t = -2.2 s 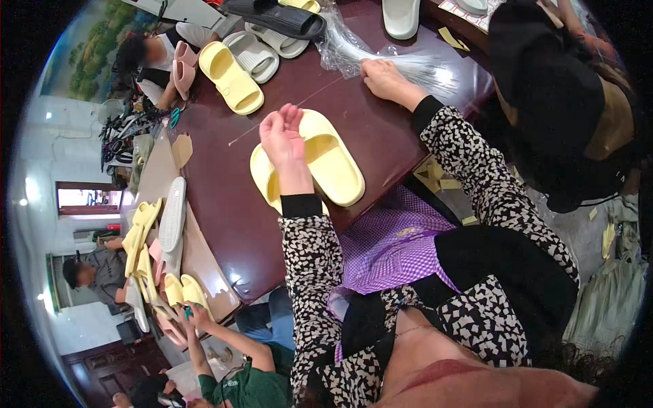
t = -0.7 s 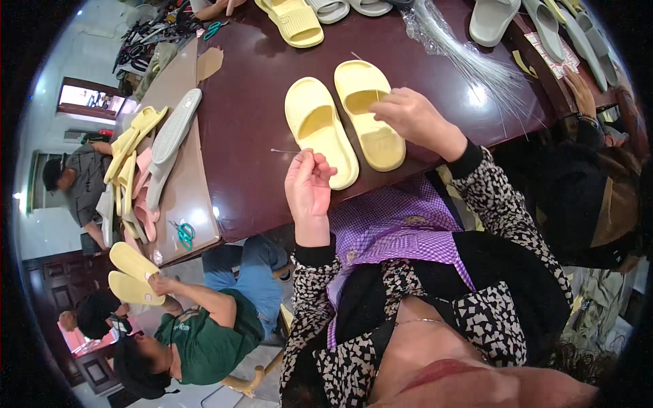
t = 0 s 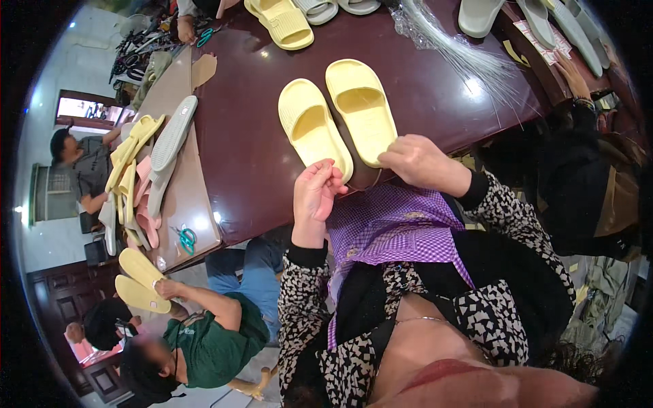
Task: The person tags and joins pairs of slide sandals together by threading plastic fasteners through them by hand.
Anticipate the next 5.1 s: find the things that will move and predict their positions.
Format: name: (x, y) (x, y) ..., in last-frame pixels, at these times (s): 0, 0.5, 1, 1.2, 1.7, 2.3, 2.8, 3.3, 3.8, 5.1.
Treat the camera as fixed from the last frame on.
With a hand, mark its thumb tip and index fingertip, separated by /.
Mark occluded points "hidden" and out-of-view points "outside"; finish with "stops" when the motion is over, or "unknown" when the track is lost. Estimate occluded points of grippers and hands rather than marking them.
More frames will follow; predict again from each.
clear plastic loop fastener: (362, 189) (363, 201) (351, 158) (352, 159) (360, 164) (354, 127) (350, 97) (357, 99) hidden (325, 76)
left hand: (325, 162)/(331, 160) (321, 177)/(327, 175) (315, 144)/(320, 142) (324, 142)/(328, 141) (337, 153)/(339, 156) (318, 123)/(321, 121) (321, 123)/(324, 118) (329, 120)/(330, 113) (325, 115)/(328, 112) (334, 120)/(337, 113)
right hand: (391, 165)/(391, 161) (398, 188)/(395, 185) (373, 137)/(374, 133) (372, 140)/(376, 139) (377, 128)/(373, 124) (390, 109)/(378, 98) (352, 63)/(357, 61) (352, 46)/(369, 41) (334, 57)/(335, 54) (324, 69)/(322, 67)

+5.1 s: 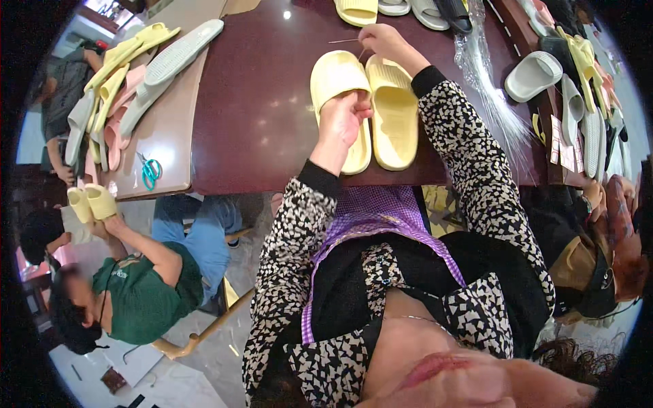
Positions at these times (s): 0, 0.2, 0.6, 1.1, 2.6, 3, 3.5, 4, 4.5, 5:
pair of yellow slide sandals: (368, 112) (368, 112) (355, 92) (351, 79) (360, 83) (359, 84) (360, 84) (345, 72) (332, 65) (458, 21)
pair of yellow slide sandals: (92, 203) (92, 203) (92, 203) (92, 203) (92, 203) (92, 203) (92, 203) (92, 203) (197, 65) (269, 51)
clear plastic loop fastener: (362, 53) (359, 44) (352, 25) (358, 21) (358, 24) (358, 24) (360, 26) (344, 18) hidden hidden
left hand: (354, 95)/(360, 90) (339, 88)/(347, 85) (355, 34)/(356, 38) (342, 25)/(344, 27) unknown
right hand: (361, 47)/(359, 45) (367, 33)/(364, 31) (357, 26)/(353, 23) (373, 12)/(370, 12) (368, 30)/(370, 32) (368, 28)/(370, 30) (368, 24)/(369, 26) (374, 49)/(372, 36) (323, 60)/(333, 42) (454, 19)/outside

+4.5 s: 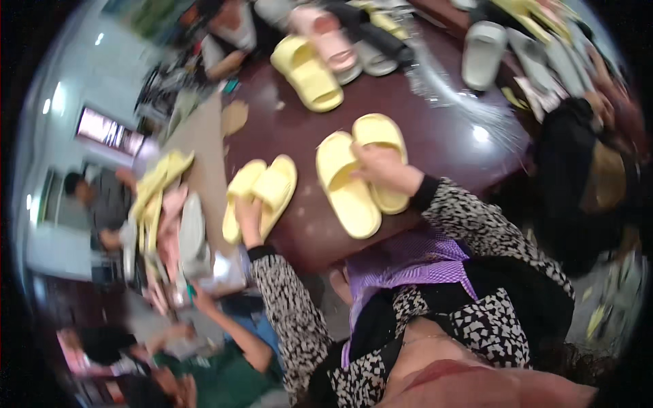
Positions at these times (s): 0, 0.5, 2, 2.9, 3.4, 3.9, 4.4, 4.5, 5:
pair of yellow slide sandals: (364, 173) (440, 96) (477, 38) stops
pair of yellow slide sandals: (259, 194) (313, 180) (363, 173) stops
clear plastic loop fastener: hidden hidden (428, 157) (395, 125) (329, 162) (386, 210) (390, 249) (391, 240) (367, 185)
left hand: (259, 194)/(245, 192) (306, 169)/(297, 176) (379, 169)/(378, 163) (341, 134)/(344, 134) (288, 176)/(291, 175) (354, 216)/(357, 213) (349, 222)/(350, 222) (348, 212)/(349, 211) (344, 165)/(349, 163)
right hand: (357, 172)/(358, 155) (438, 94)/(426, 77) (431, 135)/(431, 133) (457, 105)/(453, 99) (466, 100)/(463, 92) (395, 157)/(384, 161) (411, 212)/(406, 221) (406, 203)/(401, 212) (382, 164)/(377, 168)

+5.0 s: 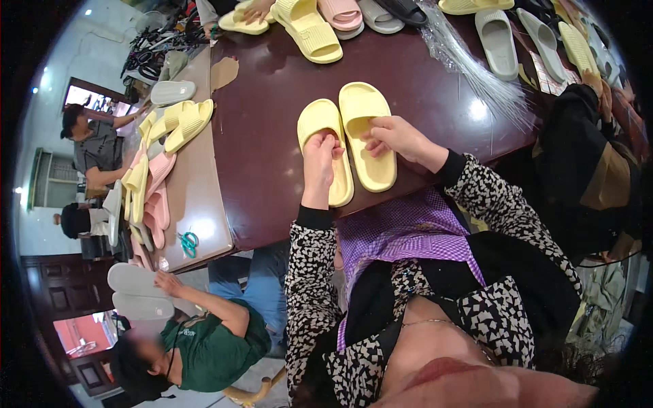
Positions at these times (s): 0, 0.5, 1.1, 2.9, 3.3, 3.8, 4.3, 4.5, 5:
clear plastic loop fastener: (353, 155) (355, 151) (349, 145) (354, 147) (351, 140) (356, 115) (341, 108) (335, 105) (317, 97)
left hand: (328, 133)/(333, 130) (333, 138)/(336, 137) (340, 140)/(336, 141) (347, 147)/(336, 145) (344, 135)/(337, 144) (344, 134)/(340, 142) (345, 133)/(341, 140) (344, 136)/(339, 141) (319, 104)/(315, 94)
right hand: (370, 132)/(365, 136) (379, 136)/(372, 124) (370, 139)/(359, 121) (370, 128)/(370, 127) (369, 129)/(363, 122) (371, 77)/(376, 77) (321, 90)/(320, 90) (328, 91)/(328, 91) (325, 95)/(323, 93)

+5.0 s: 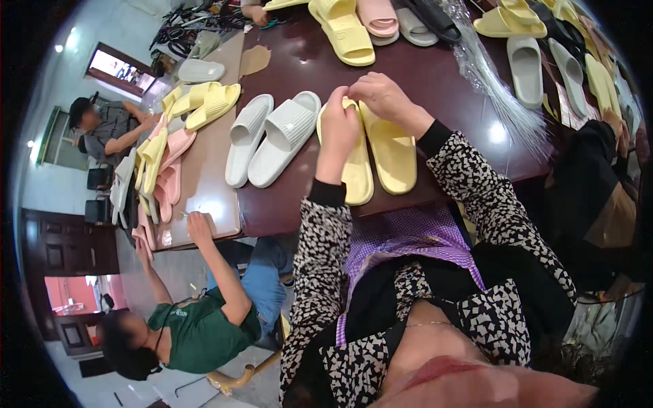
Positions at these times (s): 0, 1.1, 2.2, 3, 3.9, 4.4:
pair of yellow slide sandals: (367, 145) (386, 160) (386, 163) (387, 164) (385, 163) (399, 145)
clear plastic loop fastener: (348, 97) (374, 95) (376, 104) (376, 106) (379, 108) hidden
left hand: (349, 103)/(347, 94) (364, 97)/(369, 98) (366, 103)/(372, 108) (370, 105)/(375, 109) (313, 140)/(311, 135) (334, 148)/(334, 142)
right hand: (356, 96)/(355, 94) (381, 99)/(381, 98) (385, 104)/(384, 105) (385, 106)/(384, 107) (407, 170)/(405, 165) (404, 135)/(411, 136)

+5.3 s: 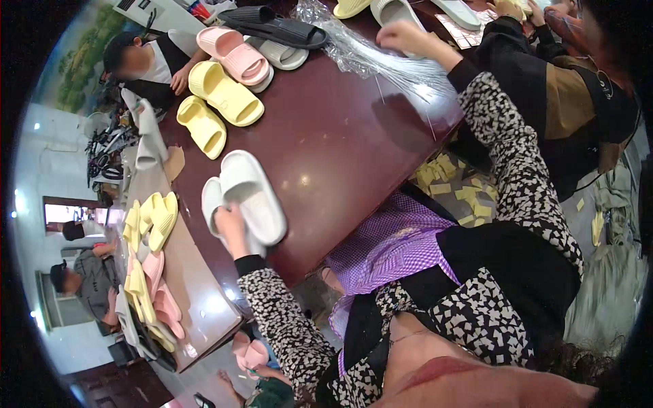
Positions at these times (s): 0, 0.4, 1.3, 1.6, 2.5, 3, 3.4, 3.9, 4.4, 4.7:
pair of light gray slide sandals: (243, 201) (288, 190) (282, 192) stops
clear plastic loop fastener: hidden hidden (403, 138) (418, 145) (340, 220) (300, 190) (303, 198) (317, 220) (286, 173) (282, 160)
left hand: (233, 202)/(228, 211) (285, 185)/(274, 198) (388, 160)/(386, 142) (393, 153)/(393, 147) (327, 252)/(325, 250) (294, 200)/(294, 208) (300, 214)/(300, 218) (303, 237)/(301, 236) (282, 191)/(282, 197) (284, 190)/(284, 194)
right hand: (382, 42)/(380, 40) (413, 82)/(407, 77) (429, 152)/(426, 152) (448, 131)/(443, 133) (325, 172)/(322, 171) (301, 167)/(291, 160) (311, 170)/(302, 168) (326, 192)/(328, 190) (286, 148)/(286, 144) (275, 123)/(283, 117)

